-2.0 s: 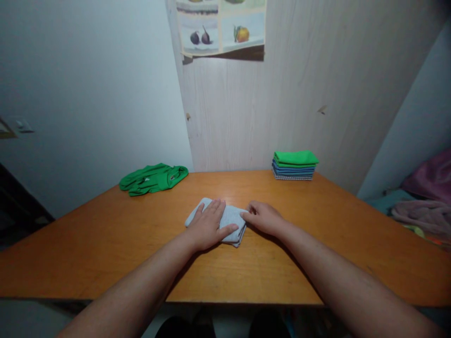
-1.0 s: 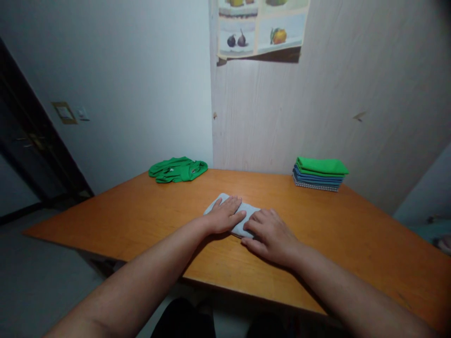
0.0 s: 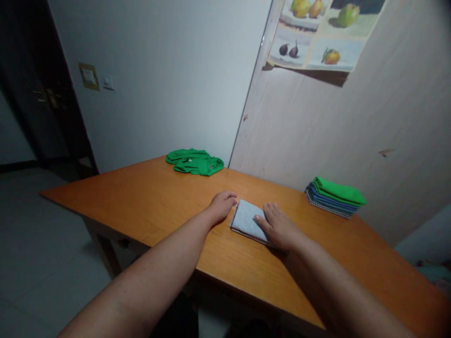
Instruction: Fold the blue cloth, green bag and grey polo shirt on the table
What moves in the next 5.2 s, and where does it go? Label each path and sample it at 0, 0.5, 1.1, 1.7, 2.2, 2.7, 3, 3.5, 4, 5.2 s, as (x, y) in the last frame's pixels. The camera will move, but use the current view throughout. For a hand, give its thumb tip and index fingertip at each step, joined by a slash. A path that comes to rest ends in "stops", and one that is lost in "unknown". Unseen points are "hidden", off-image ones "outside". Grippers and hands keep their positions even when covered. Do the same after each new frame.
left hand: (235, 201)/(238, 198) (236, 207)/(236, 205) (234, 217)/(235, 217) (235, 218)/(236, 218) (234, 218)/(235, 219) (236, 223)/(236, 220) (237, 223)/(236, 221) (233, 221)/(234, 221) (239, 218)/(237, 204) (241, 209)/(234, 201)
right hand: (256, 217)/(262, 206) (260, 223)/(265, 211) (263, 224)/(268, 212) (244, 240)/(246, 215) (254, 225)/(250, 213) stops

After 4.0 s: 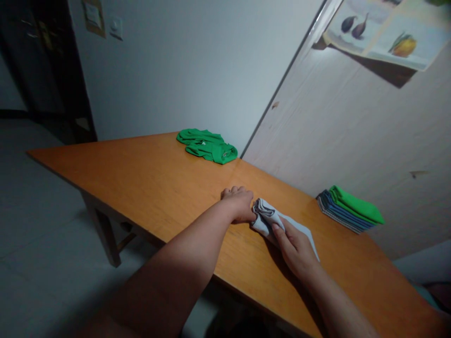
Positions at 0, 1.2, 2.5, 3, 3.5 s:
left hand: (256, 218)/(253, 201) (258, 208)/(249, 197) (249, 190)/(250, 190) (254, 183)/(255, 187) (253, 180)/(252, 188)
right hand: (275, 227)/(266, 213) (273, 229)/(266, 214) (268, 207)/(266, 201) unknown

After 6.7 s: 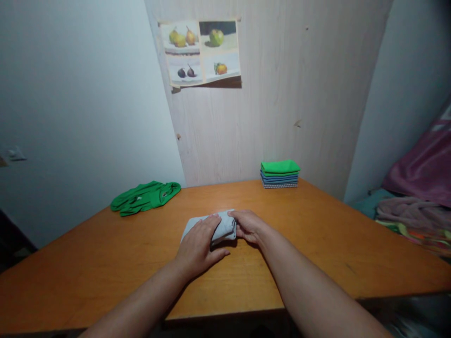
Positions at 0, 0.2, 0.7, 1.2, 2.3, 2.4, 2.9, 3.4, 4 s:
folded grey polo shirt: (214, 228) (212, 227) (206, 206) (209, 199) (225, 213) (224, 213) (220, 207) (222, 210) (236, 198)
left hand: (226, 252)/(222, 220) (221, 241)/(223, 216) (204, 195)/(203, 187) (193, 189)/(196, 185) (210, 212)/(211, 208) (209, 212)/(211, 209) (208, 210)/(210, 204) (200, 206)/(207, 203) (202, 206)/(206, 210)
right hand: (227, 214)/(224, 216) (227, 212)/(224, 213) (239, 198)/(234, 206) (225, 205)/(217, 202) (241, 211)/(240, 205) (241, 213)/(239, 206) (236, 201)/(232, 202) (228, 213)/(230, 206) (241, 198)/(243, 196)

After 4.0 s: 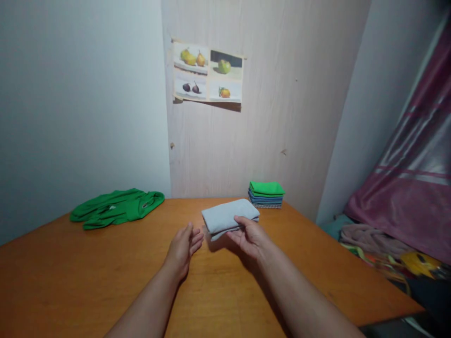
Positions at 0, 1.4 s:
folded grey polo shirt: (230, 218) (269, 178)
left hand: (193, 225)/(195, 229) (208, 237)/(203, 236)
right hand: (234, 218)/(236, 216) (271, 180)/(271, 178)

